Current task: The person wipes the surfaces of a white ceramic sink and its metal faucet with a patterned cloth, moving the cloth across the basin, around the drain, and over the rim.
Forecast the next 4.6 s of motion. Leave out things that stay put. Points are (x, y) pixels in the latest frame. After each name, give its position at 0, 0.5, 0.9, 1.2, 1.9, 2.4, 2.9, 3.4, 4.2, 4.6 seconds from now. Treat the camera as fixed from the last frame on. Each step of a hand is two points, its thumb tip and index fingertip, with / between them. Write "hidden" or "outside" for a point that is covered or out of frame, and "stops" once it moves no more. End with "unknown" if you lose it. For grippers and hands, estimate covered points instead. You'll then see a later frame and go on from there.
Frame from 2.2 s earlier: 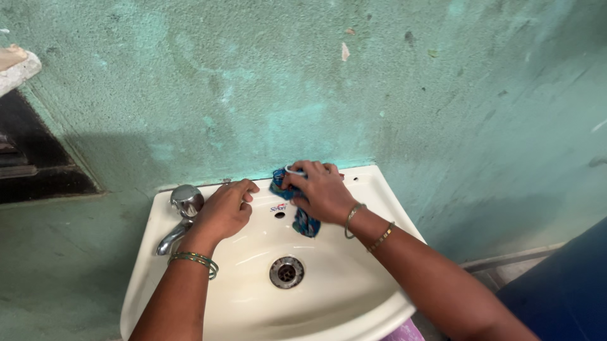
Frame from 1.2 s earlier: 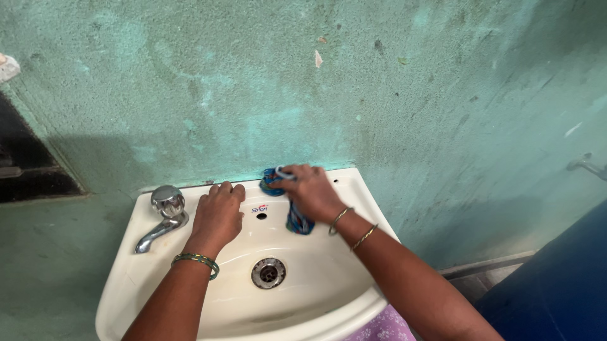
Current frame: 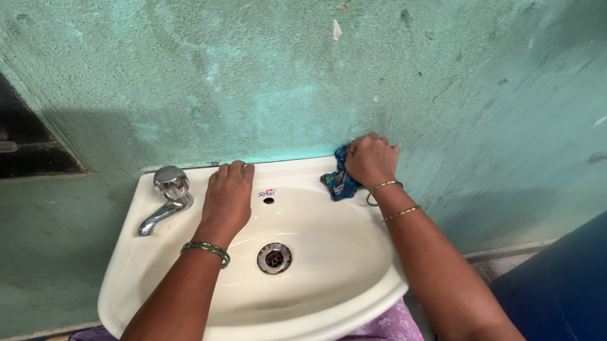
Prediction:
blue patterned cloth: (340, 176) (291, 188) (338, 176) (302, 188) (326, 188) (319, 182) (308, 189) (242, 206) (341, 210) (326, 211)
left hand: (236, 192)/(248, 167) (247, 196)/(250, 168) (237, 190)/(249, 165) (236, 196)/(250, 170) (238, 192)/(250, 170) (239, 190)/(249, 163) (233, 174)/(239, 167) (217, 172)/(226, 148) (230, 185)/(240, 165) (231, 182)/(243, 170)
right hand: (353, 151)/(353, 154) (296, 183)/(280, 175) (348, 152)/(351, 157) (306, 176)/(292, 172) (326, 171)/(321, 168) (326, 165)/(321, 166) (307, 177)/(294, 172) (218, 215)/(205, 203) (349, 198)/(338, 176) (327, 201)/(317, 179)

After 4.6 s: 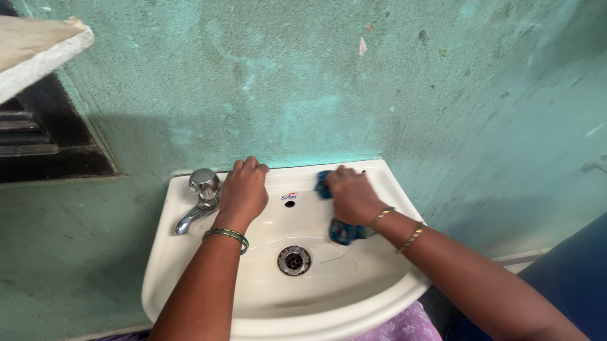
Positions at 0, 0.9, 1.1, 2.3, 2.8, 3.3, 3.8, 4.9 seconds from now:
blue patterned cloth: (340, 210) (334, 189) (326, 192) (280, 201) (346, 190) (374, 226) (365, 205) (302, 203)
left hand: (255, 182)/(265, 171) (257, 187)/(263, 171) (262, 180)/(268, 163) (254, 173)/(263, 156) (256, 184)/(262, 165) (256, 185)/(261, 167) (260, 187)/(263, 168) (296, 189)/(288, 191)
right hand: (342, 201)/(332, 181) (334, 172)/(321, 170) (325, 179)/(312, 165) (274, 187)/(264, 169) (352, 175)/(346, 158) (385, 205)/(391, 200) (363, 188)/(377, 168) (313, 172)/(313, 169)

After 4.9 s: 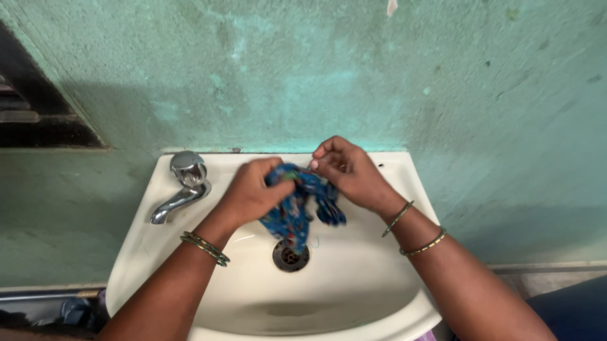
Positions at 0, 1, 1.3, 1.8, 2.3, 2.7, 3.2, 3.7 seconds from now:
blue patterned cloth: (299, 202) (308, 247) (252, 257) (343, 269) (255, 229) (238, 284) (342, 246) (235, 204)
left hand: (292, 184)/(284, 185) (303, 280)/(319, 260) (256, 287)/(262, 268) (337, 304)/(355, 288) (232, 261)/(249, 237) (238, 327)/(233, 324) (331, 274)/(355, 260) (216, 245)/(236, 214)
right hand: (315, 165)/(317, 160) (309, 181)/(313, 177) (309, 182)/(312, 178) (296, 198)/(296, 190) (312, 179)/(313, 179) (310, 194)/(311, 183) (300, 200)/(292, 188) (321, 183)/(313, 175)

